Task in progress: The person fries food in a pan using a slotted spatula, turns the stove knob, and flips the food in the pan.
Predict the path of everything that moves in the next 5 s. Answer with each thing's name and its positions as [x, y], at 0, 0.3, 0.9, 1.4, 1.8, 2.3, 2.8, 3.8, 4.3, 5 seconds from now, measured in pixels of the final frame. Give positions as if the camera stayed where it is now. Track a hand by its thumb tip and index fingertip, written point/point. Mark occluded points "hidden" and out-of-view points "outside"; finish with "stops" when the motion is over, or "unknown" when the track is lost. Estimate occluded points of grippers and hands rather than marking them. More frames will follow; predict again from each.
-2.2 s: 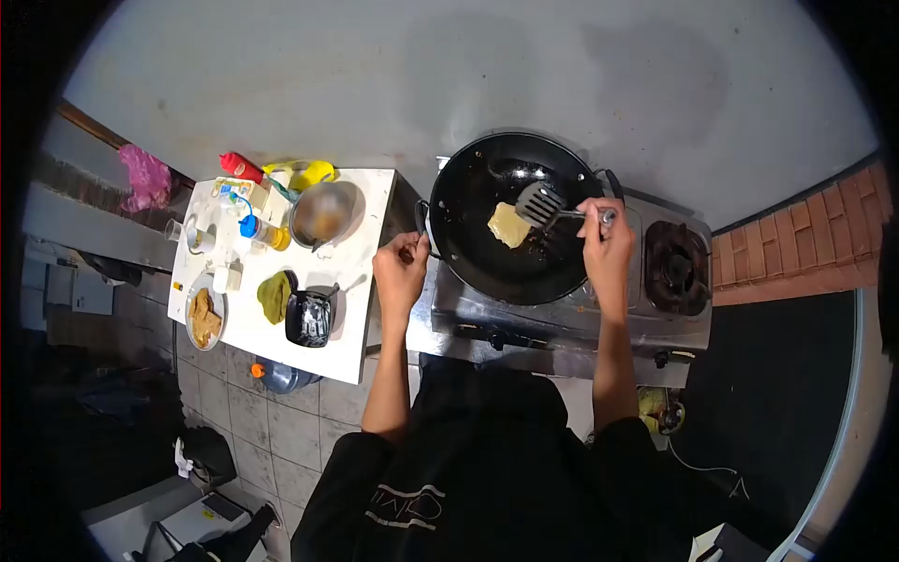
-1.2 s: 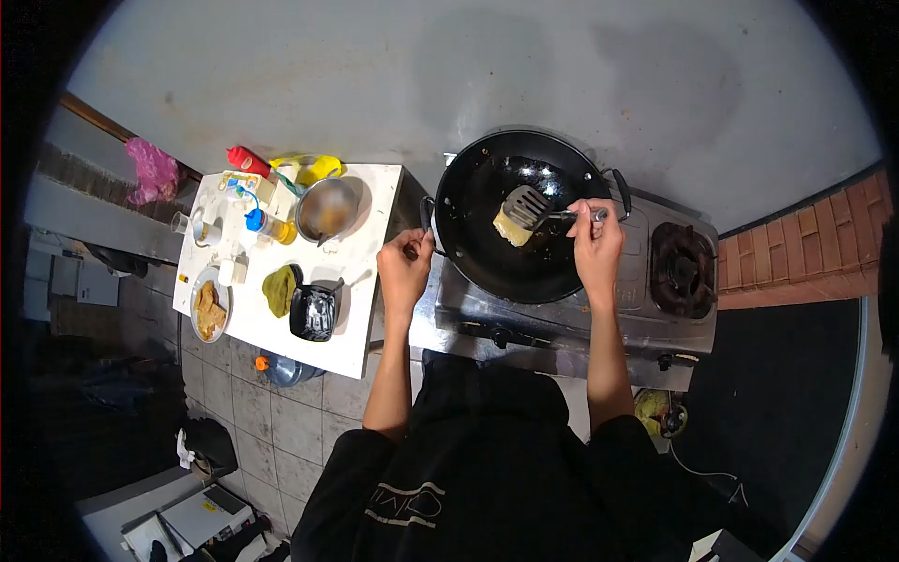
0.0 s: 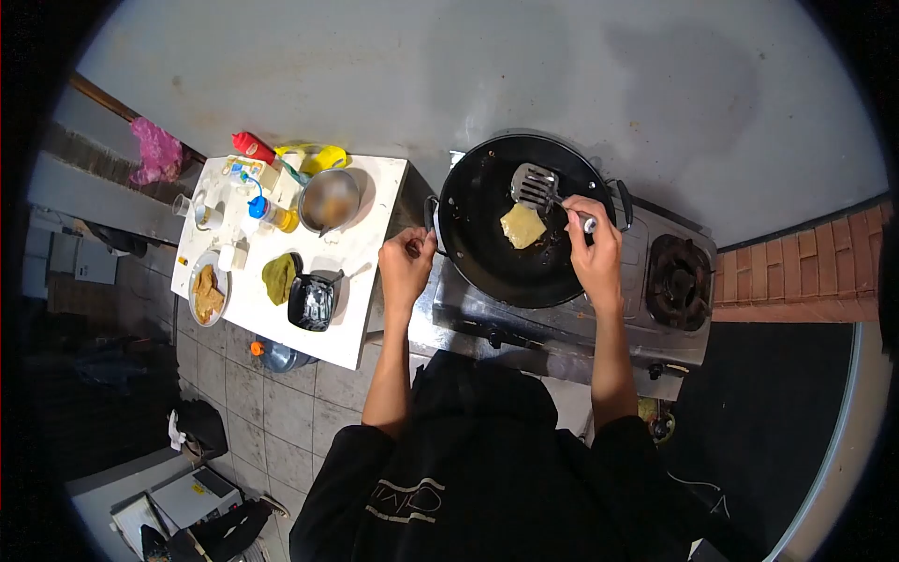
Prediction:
slotted metal spatula: [548, 195] [544, 229] [540, 236] [545, 240] [539, 243] [542, 241] [543, 240] [557, 258] [545, 249] [552, 261]
left hand: [434, 233]/[425, 236] [433, 234]/[426, 236] [435, 235]/[427, 236] [435, 234]/[426, 237] [434, 236]/[425, 239] [435, 234]/[426, 237] [436, 233]/[427, 236] [432, 232]/[425, 235] [435, 237]/[428, 238] [403, 260]/[403, 258]
right hand: [570, 216]/[575, 206] [586, 234]/[583, 233] [583, 245]/[580, 246] [593, 250]/[590, 251] [589, 251]/[585, 252] [588, 250]/[584, 252] [586, 243]/[584, 246] [595, 285]/[589, 279] [586, 259]/[579, 260] [600, 270]/[591, 268]

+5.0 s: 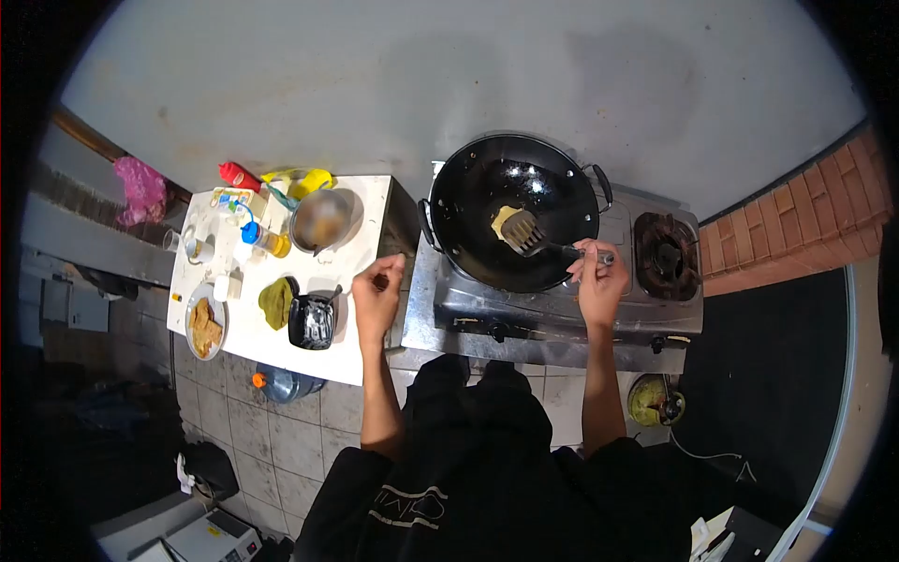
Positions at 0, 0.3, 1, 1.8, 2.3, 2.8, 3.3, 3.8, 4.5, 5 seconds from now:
slotted metal spatula: [544, 243] [545, 236] [563, 228] [556, 232] [390, 205] [304, 216] [315, 226] stops
metal spoon: [320, 246] [320, 246] [320, 246] [320, 246] [320, 246] [324, 233] [330, 234] [334, 238] [329, 237] [310, 230]
left hand: [402, 261]/[401, 260] [448, 289]/[443, 291] [475, 324]/[469, 326] [449, 314]/[445, 310] [363, 294]/[364, 289] [316, 251]/[317, 258] [320, 248]/[323, 254] [324, 248]/[325, 254] [322, 247]/[320, 256] [305, 244]/[301, 240]
right hand: [590, 244]/[581, 245] [575, 234]/[571, 236] [602, 237]/[595, 233] [619, 246]/[611, 243] [452, 238]/[438, 226] [323, 244]/[318, 235] [329, 262]/[321, 249] [333, 255]/[326, 246] [333, 240]/[329, 232] [321, 236]/[322, 228]

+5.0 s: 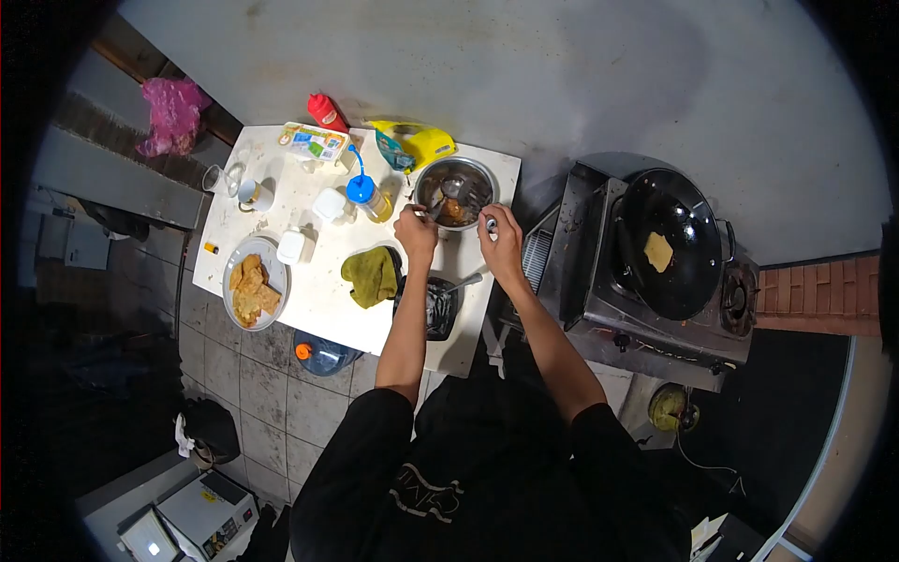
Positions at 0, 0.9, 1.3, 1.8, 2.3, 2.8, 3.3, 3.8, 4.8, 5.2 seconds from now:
slotted metal spatula: [479, 207] [485, 202] [489, 201] [484, 205] [492, 202] [501, 202] [703, 291] [698, 283] [690, 271] [690, 272]
metal spoon: [440, 201] [431, 206] [441, 206] [438, 209] [446, 204] [442, 205] [450, 202] [509, 216] stops
left hand: [427, 216]/[421, 209] [420, 229]/[418, 222] [423, 231]/[420, 223] [423, 229]/[421, 222] [429, 235]/[425, 227] [425, 226]/[420, 220] [421, 229]/[408, 226] [559, 236]/[553, 237] [621, 244]/[606, 236] [620, 243]/[600, 236]
right hand: [480, 218]/[484, 210] [493, 210]/[494, 205] [490, 210]/[493, 206] [484, 216]/[487, 209] [485, 216]/[490, 210] [505, 222]/[506, 215] [743, 348]/[737, 337] [730, 297]/[722, 294] [714, 280]/[706, 278] [715, 283]/[707, 281]

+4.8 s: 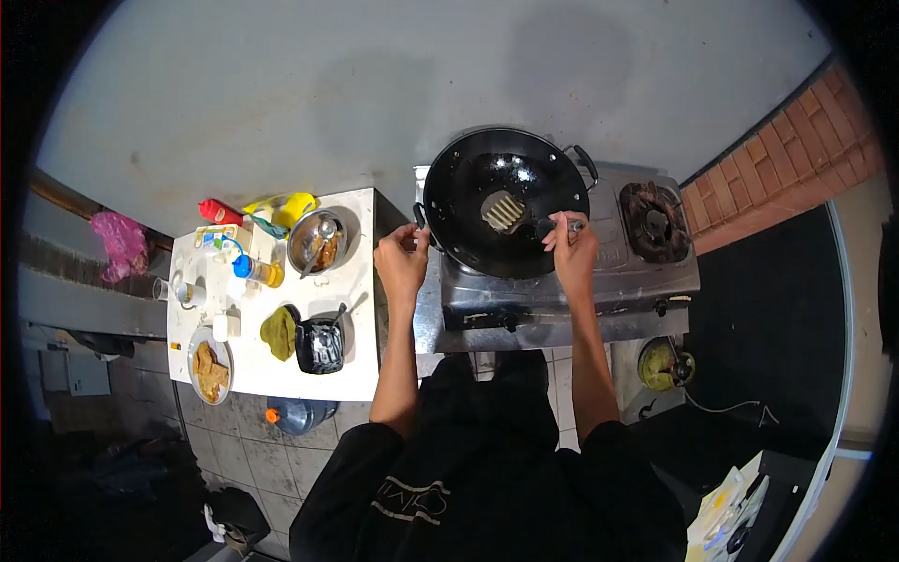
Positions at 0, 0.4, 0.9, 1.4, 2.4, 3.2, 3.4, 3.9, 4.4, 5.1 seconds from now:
right hand: [561, 214]/[555, 217] [564, 216]/[558, 220] [566, 213]/[561, 216] [587, 221]/[584, 220] [570, 217]/[566, 221] [562, 209]/[559, 217] stops

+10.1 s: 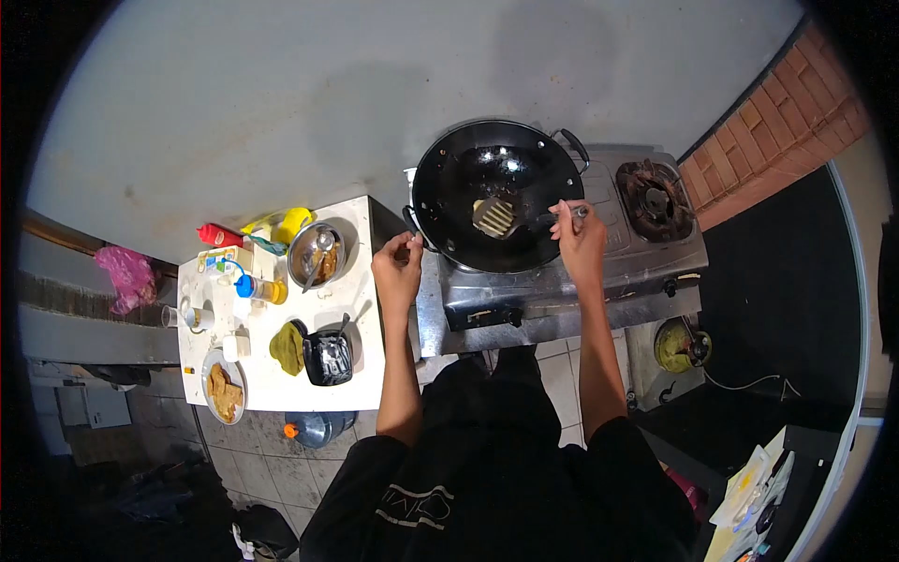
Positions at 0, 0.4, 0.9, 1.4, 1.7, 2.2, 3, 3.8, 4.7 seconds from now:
slotted metal spatula: [518, 218] [522, 211] [531, 207] [529, 215] [525, 220] [537, 216] [530, 214] [539, 211] [527, 217]
flat yellow piece of battered food: [493, 216] [497, 210] [506, 209] [507, 221] [501, 224] [511, 217] [507, 218] [513, 215] [503, 219]
right hand: [563, 202]/[559, 208] [564, 197]/[560, 203] [564, 191]/[561, 196] [566, 194]/[562, 200] [561, 201]/[559, 206] [573, 198]/[569, 203] [560, 196]/[559, 205] [578, 190]/[573, 198] [560, 203]/[560, 208]

